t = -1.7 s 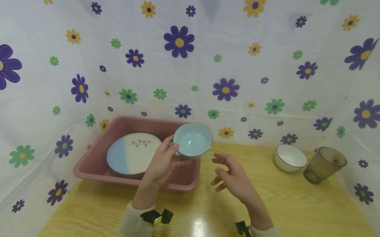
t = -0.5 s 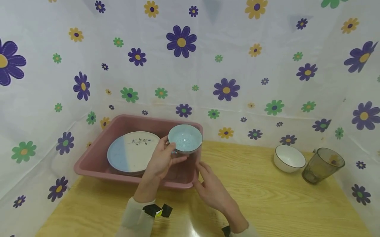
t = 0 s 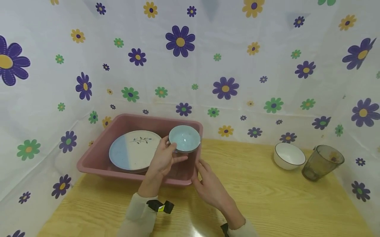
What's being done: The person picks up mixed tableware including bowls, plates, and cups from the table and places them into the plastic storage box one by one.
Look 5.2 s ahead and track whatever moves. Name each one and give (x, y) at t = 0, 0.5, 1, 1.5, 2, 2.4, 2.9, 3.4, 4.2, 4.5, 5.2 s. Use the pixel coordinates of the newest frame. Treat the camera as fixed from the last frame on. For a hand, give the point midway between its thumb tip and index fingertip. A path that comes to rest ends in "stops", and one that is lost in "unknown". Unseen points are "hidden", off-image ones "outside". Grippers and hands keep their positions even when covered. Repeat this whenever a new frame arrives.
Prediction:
left hand: (169, 138) (168, 136) (166, 136) (167, 138) (166, 139) (166, 141) (164, 143) stops

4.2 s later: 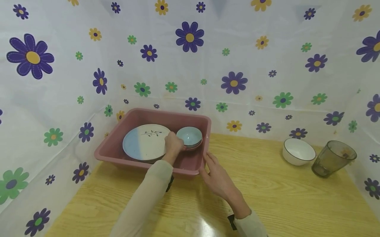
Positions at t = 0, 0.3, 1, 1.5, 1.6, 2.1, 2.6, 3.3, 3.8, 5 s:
left hand: (174, 139) (175, 138) (175, 139) (176, 135) (176, 133) (181, 128) (185, 131) (189, 135) (194, 136) (204, 143)
right hand: (195, 155) (194, 156) (194, 156) (195, 156) (196, 156) (196, 155) (195, 156) (197, 157) (210, 152) (256, 144)

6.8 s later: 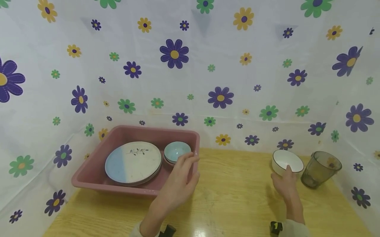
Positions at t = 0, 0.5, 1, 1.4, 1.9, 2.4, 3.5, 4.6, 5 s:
white bowl with dark rim: (287, 162) (287, 162) (287, 163) (288, 163) (284, 166) (281, 167) (281, 166) (281, 160) (281, 157)
left hand: (193, 162) (195, 164) (196, 165) (195, 164) (195, 163) (204, 169) (208, 173) stops

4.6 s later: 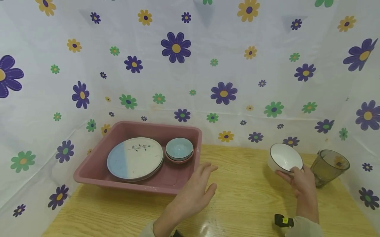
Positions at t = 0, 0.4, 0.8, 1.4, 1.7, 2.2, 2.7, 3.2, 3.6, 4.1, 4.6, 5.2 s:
white bowl with dark rim: (286, 159) (286, 155) (285, 152) (280, 151) (278, 150) (273, 151) (267, 154) (250, 163) (239, 170) (233, 175) (231, 177) (228, 177)
right hand: (283, 162) (283, 159) (283, 156) (280, 152) (278, 150) (274, 151) (270, 153) (253, 157) (243, 161) (237, 164) (235, 166) (232, 164)

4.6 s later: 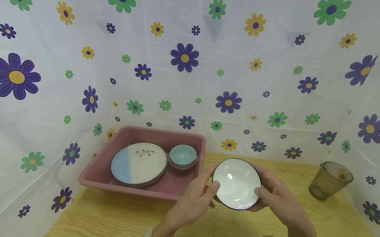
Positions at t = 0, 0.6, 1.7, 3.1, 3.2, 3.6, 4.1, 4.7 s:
white bowl with dark rim: (236, 184) (234, 183) (214, 169) (180, 142) (180, 143) (179, 143) (182, 146) (182, 146)
left hand: (213, 169) (211, 170) (192, 159) (165, 144) stops
right hand: (240, 173) (238, 171) (222, 162) (192, 172) (190, 174) (187, 177) stops

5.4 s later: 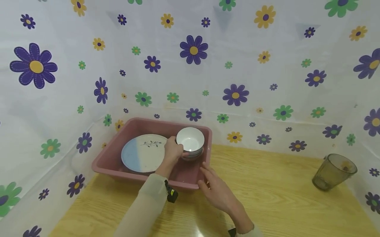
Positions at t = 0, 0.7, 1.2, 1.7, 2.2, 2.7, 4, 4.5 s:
left hand: (175, 142) (175, 143) (175, 141) (174, 142) (174, 135) (183, 139) (208, 162) (210, 164)
right hand: (193, 170) (194, 171) (194, 170) (194, 170) (194, 170) (195, 169) (212, 165) (225, 165)

